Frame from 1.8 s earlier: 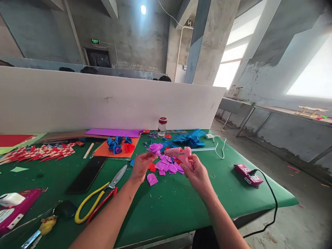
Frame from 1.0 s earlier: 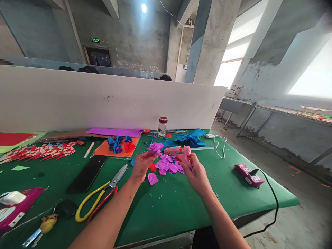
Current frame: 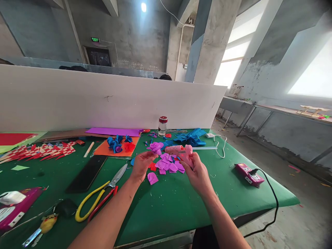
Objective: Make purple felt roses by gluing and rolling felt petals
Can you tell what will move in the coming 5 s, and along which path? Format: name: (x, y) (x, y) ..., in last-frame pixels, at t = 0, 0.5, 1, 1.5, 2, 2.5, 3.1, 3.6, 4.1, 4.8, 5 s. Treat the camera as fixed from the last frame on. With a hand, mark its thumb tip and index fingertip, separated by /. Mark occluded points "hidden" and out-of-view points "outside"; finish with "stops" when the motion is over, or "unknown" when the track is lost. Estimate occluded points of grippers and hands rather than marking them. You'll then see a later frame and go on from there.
pink hot glue gun: (184, 151) (181, 154) (177, 156) (178, 156) (177, 155) (177, 156) (176, 156) (174, 156) (178, 156) (213, 168) (209, 170)
right hand: (183, 162)/(186, 162) (181, 164)/(183, 162) (178, 166)/(178, 160) (179, 166)/(180, 159) (178, 166)/(178, 159) (179, 166)/(179, 160) (178, 166)/(178, 158) (178, 167)/(177, 161) (180, 166)/(180, 163) (214, 172)/(214, 173) (209, 168)/(212, 168)

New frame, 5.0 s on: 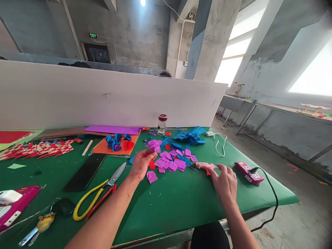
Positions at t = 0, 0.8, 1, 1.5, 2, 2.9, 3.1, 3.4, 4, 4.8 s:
purple felt rose: (155, 145) (156, 147) (156, 146) (157, 147) (155, 147) (155, 146) (157, 148) (160, 149) stops
left hand: (157, 154)/(155, 153) (160, 155)/(158, 155) (160, 155)/(158, 155) (160, 155)/(158, 155) (158, 154)/(157, 154) (158, 155)/(157, 154) (161, 157)/(160, 156) (163, 158)/(161, 160) (162, 156)/(160, 155) (161, 156)/(159, 155)
right hand: (209, 167)/(212, 166) (162, 155)/(160, 153) (161, 155)/(159, 153) (161, 157)/(159, 154) (159, 161)/(156, 154) (165, 154)/(163, 154) (162, 155)/(159, 154) (161, 156)/(160, 156) (164, 155)/(164, 156) (162, 157)/(162, 159)

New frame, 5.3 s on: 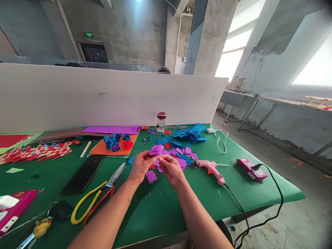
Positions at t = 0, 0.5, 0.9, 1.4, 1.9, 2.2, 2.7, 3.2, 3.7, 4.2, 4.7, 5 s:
purple felt rose: (157, 150) (163, 146) (163, 147) (160, 147) (157, 146) (155, 147) (156, 150) (157, 152) (160, 155) (162, 156) (159, 168) (161, 166)
left hand: (159, 156)/(159, 153) (159, 155)/(157, 153) (153, 151)/(154, 154) (159, 156)/(160, 157) (159, 157)/(158, 156) (157, 155)/(156, 155) (156, 157)/(155, 159) (159, 160)/(157, 162) (162, 162)/(159, 166) (163, 163)/(160, 165) (161, 168)/(158, 174) (161, 165)/(160, 168)
right hand: (160, 158)/(160, 158) (164, 154)/(164, 155) (162, 157)/(162, 157) (160, 157)/(159, 158) (157, 158)/(157, 159) (156, 158)/(155, 160) (163, 155)/(163, 157) (162, 157)/(159, 156) (165, 157)/(162, 158) (162, 159)/(165, 158) (169, 154)/(164, 163) (171, 155)/(164, 161)

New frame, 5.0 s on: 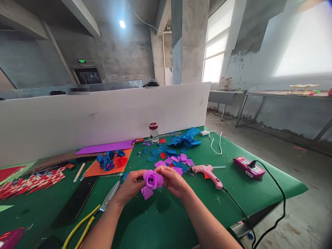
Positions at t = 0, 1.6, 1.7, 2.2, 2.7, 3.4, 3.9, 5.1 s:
purple felt rose: (153, 181) (146, 172) (145, 169) (148, 168) (151, 172) (154, 172) (148, 172) (142, 169)
left hand: (153, 180)/(153, 183) (151, 173)/(150, 178) (151, 172)/(152, 176) (151, 178)/(153, 177) (153, 182)/(155, 183) (154, 185)/(154, 188) (150, 181)/(152, 183) (144, 171)/(143, 170)
right hand: (160, 168)/(156, 175) (162, 161)/(155, 177) (166, 159)/(159, 173) (155, 173)/(152, 171) (155, 175)/(152, 175) (155, 175)/(154, 177) (154, 180)/(156, 172) (158, 168)/(156, 174)

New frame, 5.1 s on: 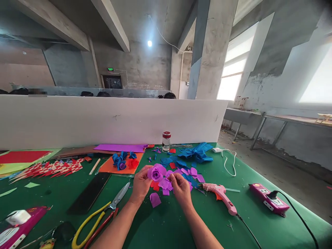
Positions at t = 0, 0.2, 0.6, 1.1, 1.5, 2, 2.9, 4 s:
purple felt rose: (157, 173) (150, 165) (153, 164) (155, 163) (155, 166) (155, 167) (157, 166) (162, 169)
right hand: (172, 175)/(168, 181) (169, 176)/(167, 179) (161, 180)/(160, 182) (162, 179)/(160, 183) (170, 174)/(167, 176) (174, 176)/(172, 177) unknown

